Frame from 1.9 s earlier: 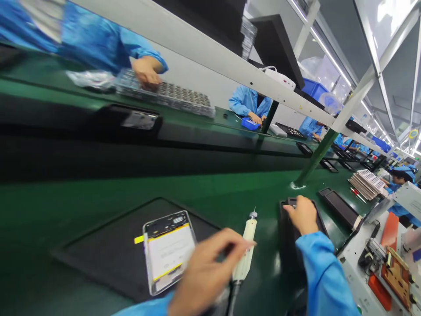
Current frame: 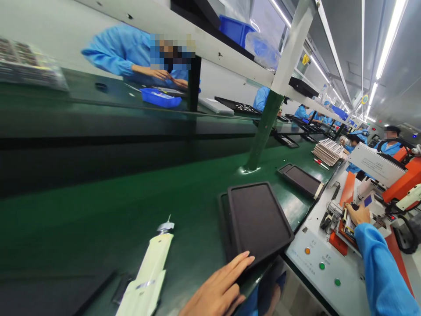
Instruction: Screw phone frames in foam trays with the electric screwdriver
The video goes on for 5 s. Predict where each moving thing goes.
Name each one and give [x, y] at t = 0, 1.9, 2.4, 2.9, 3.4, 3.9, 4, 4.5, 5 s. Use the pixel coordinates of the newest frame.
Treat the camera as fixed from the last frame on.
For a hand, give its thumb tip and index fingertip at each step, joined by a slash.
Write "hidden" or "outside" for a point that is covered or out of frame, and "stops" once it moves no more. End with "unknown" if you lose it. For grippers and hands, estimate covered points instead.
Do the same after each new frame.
white electric screwdriver: [149, 274] [149, 274] [159, 294] outside hidden hidden hidden hidden hidden
black foam tray: [53, 297] outside outside hidden hidden hidden hidden hidden hidden

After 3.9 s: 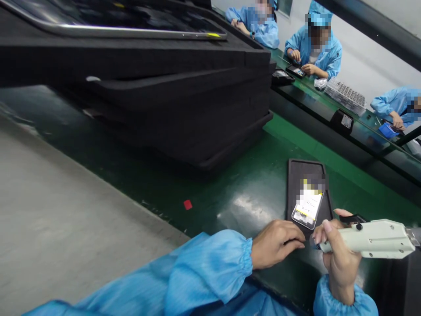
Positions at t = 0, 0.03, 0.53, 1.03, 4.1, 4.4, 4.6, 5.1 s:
white electric screwdriver: [368, 240] [368, 240] [363, 241] [358, 219] [363, 223] [380, 238] [389, 246] [357, 233]
phone frame with white battery and yellow tab: [309, 204] [309, 204] [309, 204] [309, 204] [313, 203] [313, 203] [313, 203] [295, 203]
left hand: [305, 245]/[306, 247] [305, 245]/[306, 248] [305, 246]/[303, 249] [299, 250]/[305, 217] [370, 238]/[371, 221] [337, 212]/[339, 189] [295, 230]/[304, 216] [271, 215]/[278, 211]
right hand: [326, 222]/[336, 214] [325, 222]/[334, 215] [318, 226]/[327, 218] [327, 205]/[336, 202] unknown

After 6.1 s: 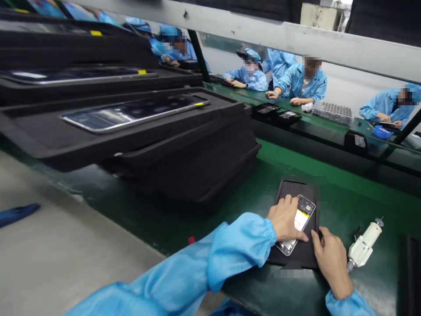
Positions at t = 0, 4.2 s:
left hand: [308, 241]/[300, 200] [325, 224]/[326, 220]
right hand: [315, 232]/[316, 232] [356, 242]/[360, 225]

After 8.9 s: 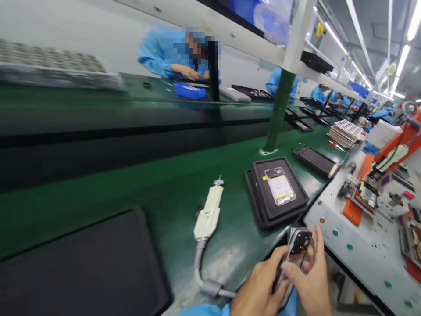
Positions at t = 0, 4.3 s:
phone frame with dark camera end: [294, 262] outside
left hand: [282, 283]/[290, 256] [297, 245]/[299, 230]
right hand: [289, 261]/[312, 228] [386, 284]/[383, 295]

